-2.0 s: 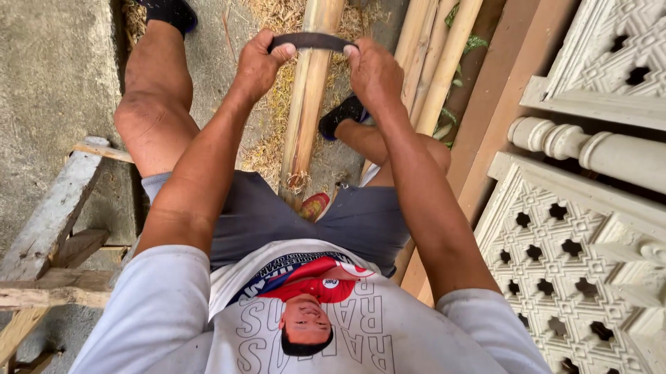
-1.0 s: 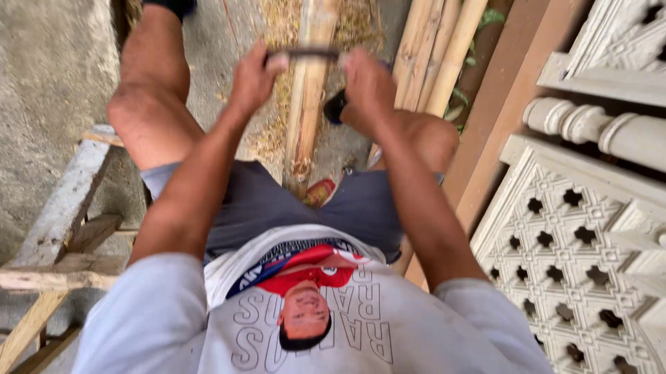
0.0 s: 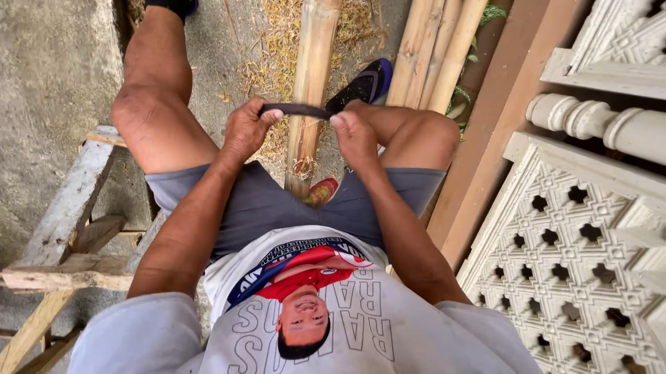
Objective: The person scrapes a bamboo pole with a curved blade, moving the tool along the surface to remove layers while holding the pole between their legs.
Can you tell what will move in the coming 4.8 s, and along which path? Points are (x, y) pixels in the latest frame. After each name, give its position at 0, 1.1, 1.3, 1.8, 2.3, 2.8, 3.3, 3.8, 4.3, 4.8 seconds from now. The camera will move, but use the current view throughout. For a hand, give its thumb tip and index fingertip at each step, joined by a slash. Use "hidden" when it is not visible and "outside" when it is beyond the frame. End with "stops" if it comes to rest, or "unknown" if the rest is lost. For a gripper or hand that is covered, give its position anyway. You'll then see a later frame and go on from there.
curved metal blade: (296, 109) (245, 21) (256, 18) outside (295, 18) (295, 85) (302, 75) (292, 121) (288, 123) (296, 105)
scraped bamboo pole: (311, 83) (309, 77) (305, 98) stops
left hand: (278, 109)/(268, 113) (239, 57)/(238, 70) (247, 53)/(246, 63) (278, 21)/(272, 30) (278, 29)/(271, 38) (279, 81)/(271, 84) (284, 80)/(276, 88) (278, 126)/(268, 130) (274, 130)/(265, 133) (280, 107)/(271, 113)
right hand: (334, 114)/(340, 110) (315, 9)/outside outside outside (345, 11)/(353, 21) (340, 84)/(342, 87) (345, 88)/(350, 93) (333, 133)/(338, 137) (324, 131)/(327, 131) (330, 113)/(340, 119)

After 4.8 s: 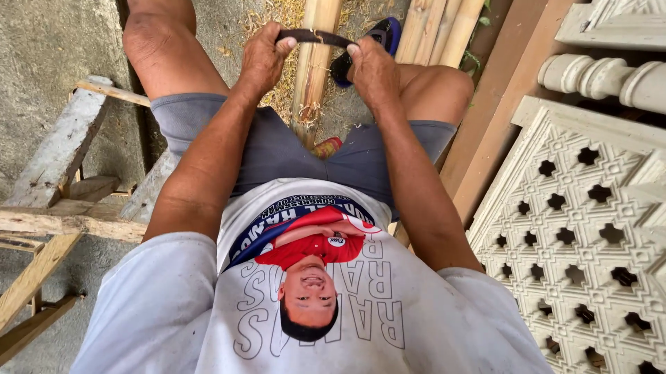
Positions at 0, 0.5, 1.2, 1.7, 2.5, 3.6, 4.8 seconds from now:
curved metal blade: (312, 35) (308, 81) (314, 33) (313, 94) (316, 62) (308, 50) (311, 52)
left hand: (295, 38)/(285, 45) (289, 80)/(283, 84) (297, 41)/(287, 49) (298, 94)/(283, 90) (299, 62)/(285, 64) (295, 56)/(284, 60) (291, 57)/(286, 63)
right hand: (350, 44)/(359, 53) (342, 89)/(349, 95) (353, 51)/(360, 64) (346, 106)/(350, 109) (352, 73)/(356, 78) (347, 54)/(354, 64) (345, 64)/(354, 72)

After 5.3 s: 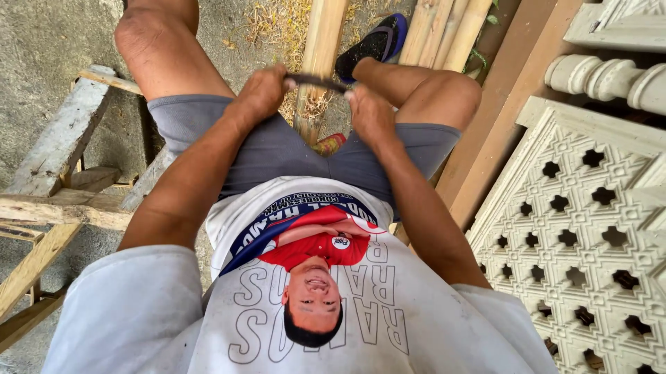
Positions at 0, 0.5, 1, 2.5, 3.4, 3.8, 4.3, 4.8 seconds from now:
curved metal blade: (314, 81) (313, 97) (310, 93) (312, 105) (316, 70) (327, 56) (320, 85) (313, 105)
left hand: (293, 81)/(286, 85) (296, 88)/(286, 90) (293, 97)/(284, 101) (294, 98)/(279, 100) (301, 78)/(282, 75) (307, 60)/(291, 60) (304, 93)/(287, 90) (296, 105)/(280, 100)
right hand: (347, 93)/(355, 100) (346, 104)/(354, 107) (342, 105)/(351, 111) (346, 109)/(352, 113) (355, 81)/(360, 90) (360, 77)/(364, 85) (351, 111)/(357, 119) (347, 113)/(353, 120)

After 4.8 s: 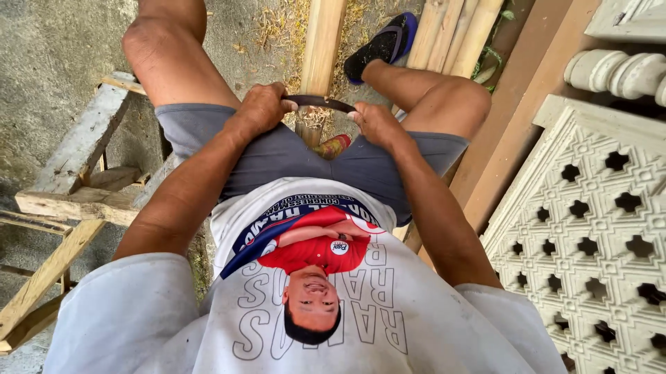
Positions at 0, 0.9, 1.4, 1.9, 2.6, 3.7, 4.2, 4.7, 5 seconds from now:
curved metal blade: (316, 101) (251, 37) (253, 43) (249, 15) outside (327, 48) (310, 65) outside outside
scraped bamboo pole: (319, 55) (319, 55) (319, 55) (320, 45) outside (319, 28) (328, 36) (331, 52) (326, 42)
left hand: (298, 101)/(283, 97) (254, 62)/(255, 72) (256, 59)/(256, 71) (249, 54)/(251, 65) (235, 2)/(242, 18) (315, 107)/(314, 105) (309, 110)/(307, 102) outside outside
right hand: (351, 108)/(357, 115) (306, 109)/(327, 121) (337, 117)/(341, 116) (304, 124)/(297, 122) (300, 25)/outside (312, 54)/(312, 57) (312, 82)/(340, 70) (315, 86)/(330, 78) (312, 85)/(320, 68)

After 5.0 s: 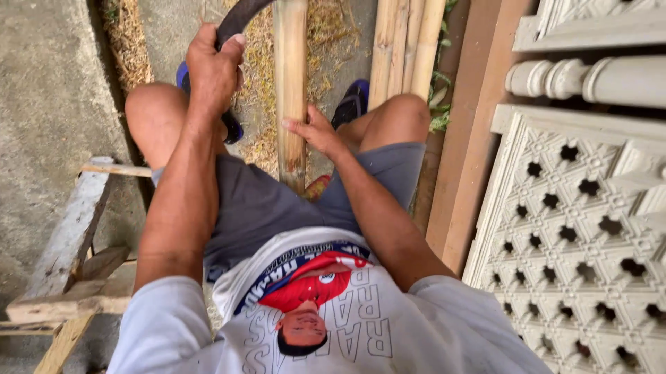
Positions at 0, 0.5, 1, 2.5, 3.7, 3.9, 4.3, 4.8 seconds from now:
curved metal blade: (245, 9) outside outside (279, 0) (280, 54) (288, 90) (296, 123) (291, 77)
scraped bamboo pole: (291, 83) (288, 58) (289, 51) (309, 70) stops
left hand: (241, 34)/(236, 36) outside outside (268, 23)/(260, 20) (271, 74)/(262, 69) (273, 108)/(264, 105) (279, 135)/(268, 135) (268, 85)/(257, 81)
right hand: (286, 121)/(291, 108) (286, 116)/(269, 99) (285, 114)/(272, 103) unknown

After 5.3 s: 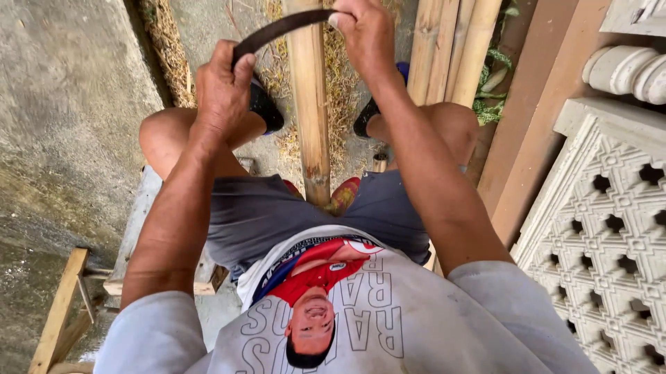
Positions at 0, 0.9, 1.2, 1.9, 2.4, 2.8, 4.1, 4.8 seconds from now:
curved metal blade: (279, 26) (284, 18) (266, 2) (278, 16) (294, 96) (275, 35) (278, 10) (307, 124)
left hand: (248, 41)/(242, 44) (257, 47)/(245, 49) (248, 40)/(239, 45) (251, 48)/(244, 56) (266, 106)/(256, 102) (249, 62)/(240, 64) (256, 43)/(245, 48) (290, 149)/(279, 150)
right hand: outside/(343, 7) (340, 6)/(338, 16) outside/(329, 3) outside (337, 76)/(336, 76) (330, 11)/(327, 10) outside/(339, 5) (338, 111)/(337, 116)

